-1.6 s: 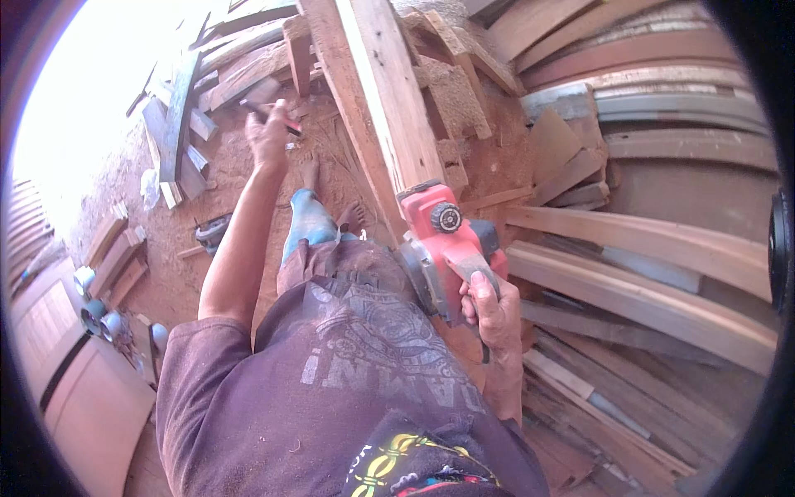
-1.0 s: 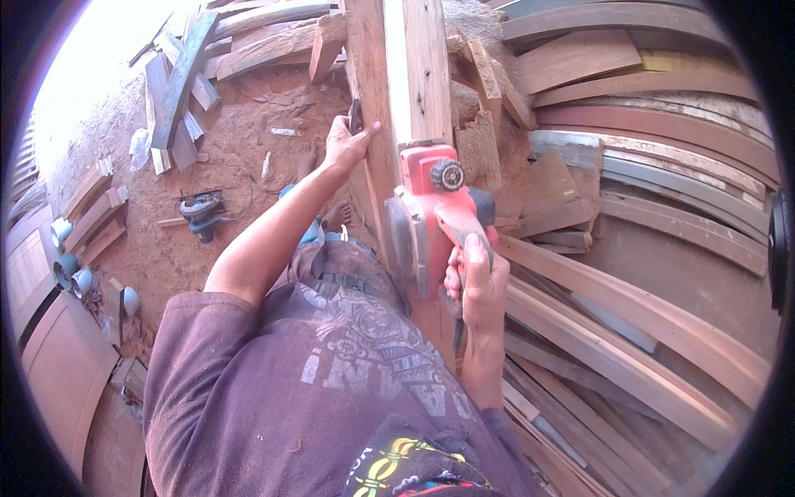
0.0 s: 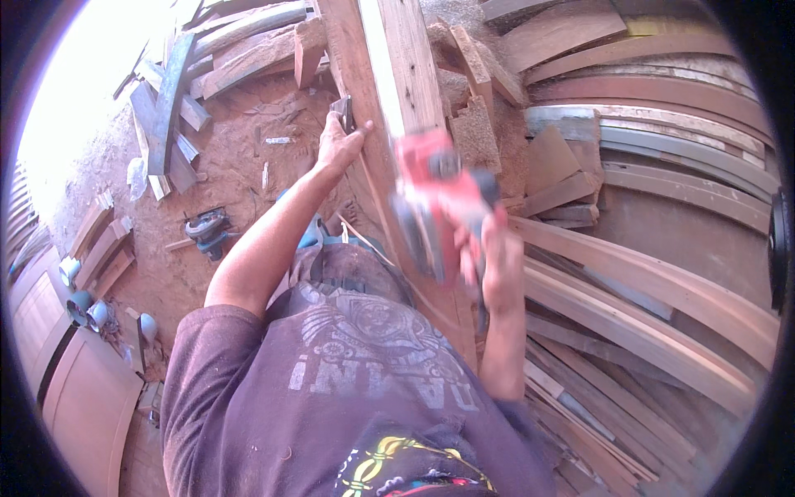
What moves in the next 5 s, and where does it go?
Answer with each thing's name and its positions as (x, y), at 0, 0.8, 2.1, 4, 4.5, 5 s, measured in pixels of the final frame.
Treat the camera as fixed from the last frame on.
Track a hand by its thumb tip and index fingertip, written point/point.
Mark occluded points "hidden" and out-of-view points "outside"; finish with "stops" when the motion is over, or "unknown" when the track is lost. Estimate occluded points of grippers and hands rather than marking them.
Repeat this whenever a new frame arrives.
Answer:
red electric planer: (441, 209) (444, 214) outside (419, 22) outside (484, 133)
left hand: (370, 124)/(349, 122) (370, 123)/(349, 123) (367, 141)/(344, 134) (368, 147)/(343, 141) (371, 146)/(342, 140) (369, 137)/(349, 128)
right hand: (490, 220)/(461, 242) (484, 226)/(465, 256) outside outside/(422, 3) outside (550, 148)/(503, 151)

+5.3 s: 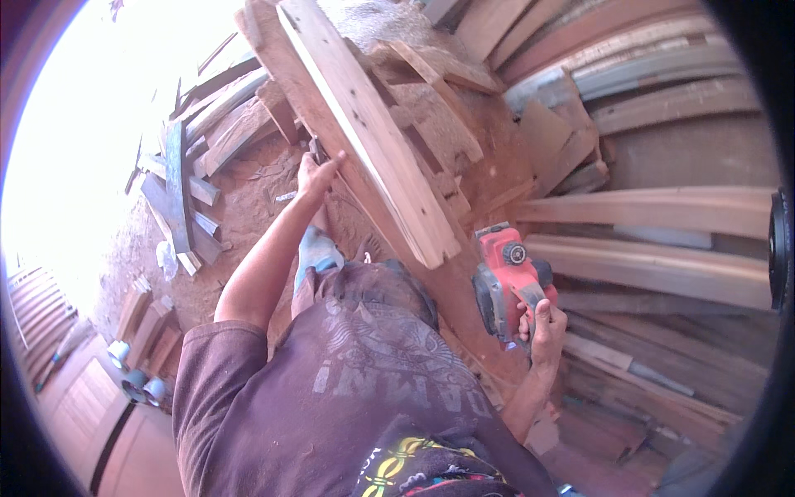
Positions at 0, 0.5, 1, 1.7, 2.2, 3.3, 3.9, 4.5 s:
red electric planer: (512, 283) (481, 316) (480, 313) (479, 315) (481, 316) (461, 260) (366, 98) (461, 251)
metal try square with red handle: (316, 152) (242, 205) (313, 116) (390, 112) (388, 99) (375, 79) (272, 65) (354, 30)
left hand: (344, 151)/(327, 160) (239, 191)/(240, 185) (295, 188)/(289, 164) (347, 156)/(342, 142) (339, 141)/(339, 129) (333, 122)/(331, 110) (256, 128)/(252, 122) (308, 69)/(302, 60)
right hand: (543, 298)/(520, 308) (492, 325)/(484, 337) (491, 326)/(482, 337) (492, 327)/(483, 338) (497, 329)/(482, 339) (495, 271)/(486, 298) (384, 41)/(387, 87) (496, 270)/(487, 296)

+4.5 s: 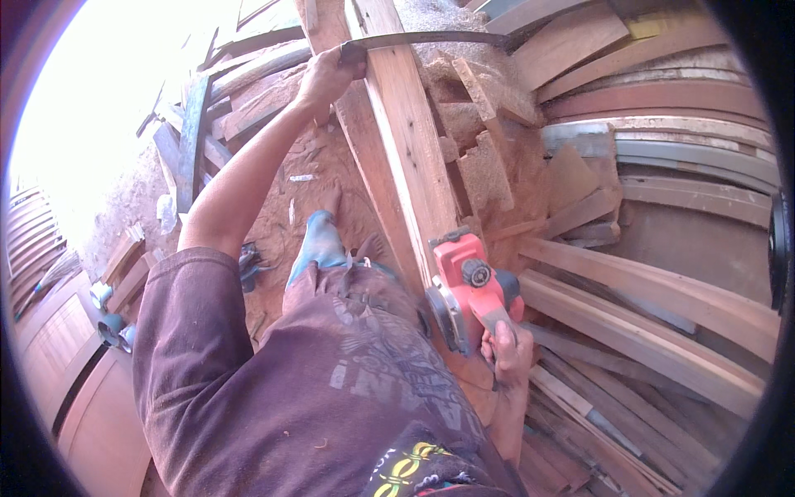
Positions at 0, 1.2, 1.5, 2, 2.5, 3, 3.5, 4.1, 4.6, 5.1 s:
red electric planer: (473, 296) outside (463, 97) (525, 334) (503, 340) (500, 347) (479, 341) (469, 302) (461, 243) (443, 181)
metal try square with red handle: (422, 37) (231, 82) (268, 88) (456, 229) (464, 216) (472, 243) (454, 134) (447, 112) (425, 43) (423, 48)
left hand: (364, 66)/(359, 53) (227, 149)/(225, 148) (248, 165)/(245, 158) (401, 253)/(400, 244) (406, 238)/(408, 233) (420, 266)/(416, 259) (394, 166)/(395, 150) (385, 136)/(385, 122) (365, 69)/(366, 59) (365, 76)/(365, 65)
right hand: (500, 322)/(485, 340) outside (552, 90)/(495, 97) (556, 351)/(530, 340) (521, 359)/(502, 351) (517, 371)/(497, 355) (508, 348)/(487, 354) (501, 313)/(482, 329) (496, 253)/(478, 280) (487, 176)/(466, 212)

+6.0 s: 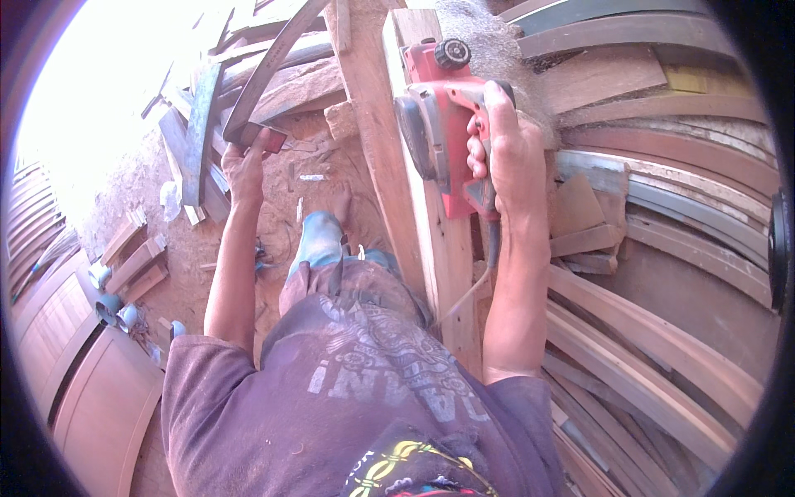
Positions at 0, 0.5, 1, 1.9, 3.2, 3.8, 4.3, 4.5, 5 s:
red electric planer: (447, 124) (436, 17) (510, 225) (469, 342) (459, 181) (432, 48) (481, 102) (503, 279) (475, 387)
metal try square with red handle: (271, 65) (230, 94) (416, 88) (446, 27) (259, 80) (260, 103) (245, 176) (271, 212) (322, 248)
left hand: (265, 131)/(258, 124) (232, 171)/(228, 166) (352, 136)/(350, 120) (383, 52)/(378, 39) (257, 147)/(253, 142) (260, 167)/(256, 164) (249, 211)/(246, 206) (261, 222)/(262, 224) (330, 249)/(331, 248)
right hand: (495, 85)/(463, 116) outside (586, 259)/(532, 233) (490, 368)/(471, 369) (499, 167)/(481, 203) outside/(434, 9) (576, 91)/(512, 84) (564, 307)/(518, 289) (488, 393)/(471, 392)

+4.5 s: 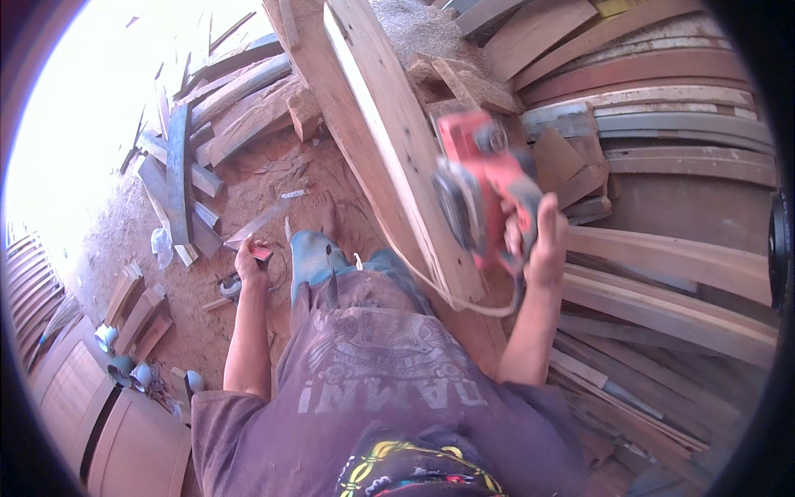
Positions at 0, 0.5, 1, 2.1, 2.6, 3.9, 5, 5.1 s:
red electric planer: (484, 186) (499, 346) (489, 346) (482, 331) stops
metal try square with red handle: (257, 224) (311, 244) (261, 178) (367, 210) (368, 209) (437, 198) (361, 210) (359, 210)
pale wooden beam: (400, 149) (400, 149) (400, 149) (400, 149) (400, 149) (469, 82) (414, 93) (412, 94)
left hand: (249, 235)/(250, 237) (319, 243)/(320, 244) (306, 244)/(294, 222) (266, 240)/(295, 233) (265, 242)/(294, 233) (492, 224)/(465, 199) (404, 225)/(390, 212) (402, 223)/(389, 210)
right hand: (557, 199)/(507, 205) (517, 354)/(499, 360) (503, 353)/(488, 361) (450, 168)/(445, 163) (448, 169)/(444, 162) (531, 289)/(616, 203) (454, 321)/(565, 220) (453, 322)/(563, 218)

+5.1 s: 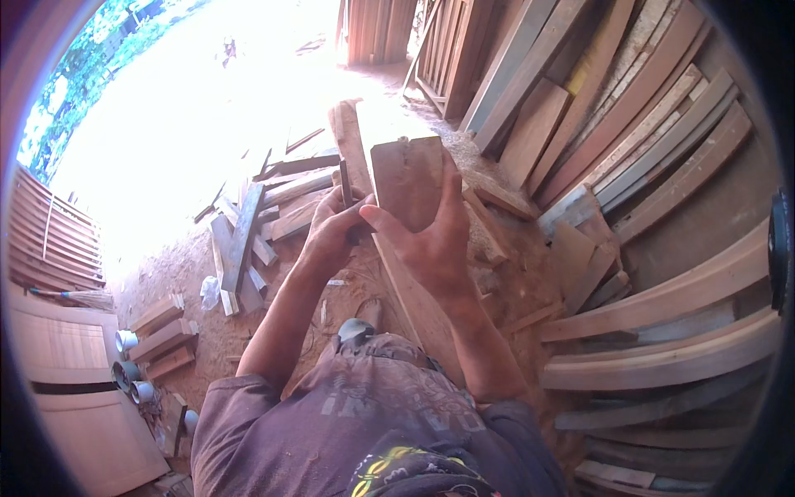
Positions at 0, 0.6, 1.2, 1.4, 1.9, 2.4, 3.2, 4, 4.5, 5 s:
metal try square with red handle: (345, 184) (329, 179) (378, 172) (367, 179) (366, 182) (342, 114) (472, 166) (440, 151) (469, 215) (460, 223)
pale wooden beam: (396, 149) (379, 144) (420, 136) (409, 143) (410, 149) (418, 166) (418, 172) (435, 183) (449, 177) (444, 191)
left hand: (369, 193)/(366, 195) (351, 198)/(355, 188) (404, 184)/(399, 184) (393, 195)/(390, 194) (387, 201)/(386, 198) (314, 182)/(326, 165) (400, 214)/(399, 195) (389, 222)/(384, 205) (420, 266)/(417, 249) (411, 279)/(409, 264)
right hand: (372, 207)/(434, 143) (353, 204)/(417, 146) (413, 189)/(464, 141) (402, 200)/(456, 150) (397, 207)/(454, 155) (404, 229)/(458, 176) (405, 243)/(458, 188) (434, 243)/(487, 207) (477, 239)/(499, 229) (461, 253)/(484, 248)

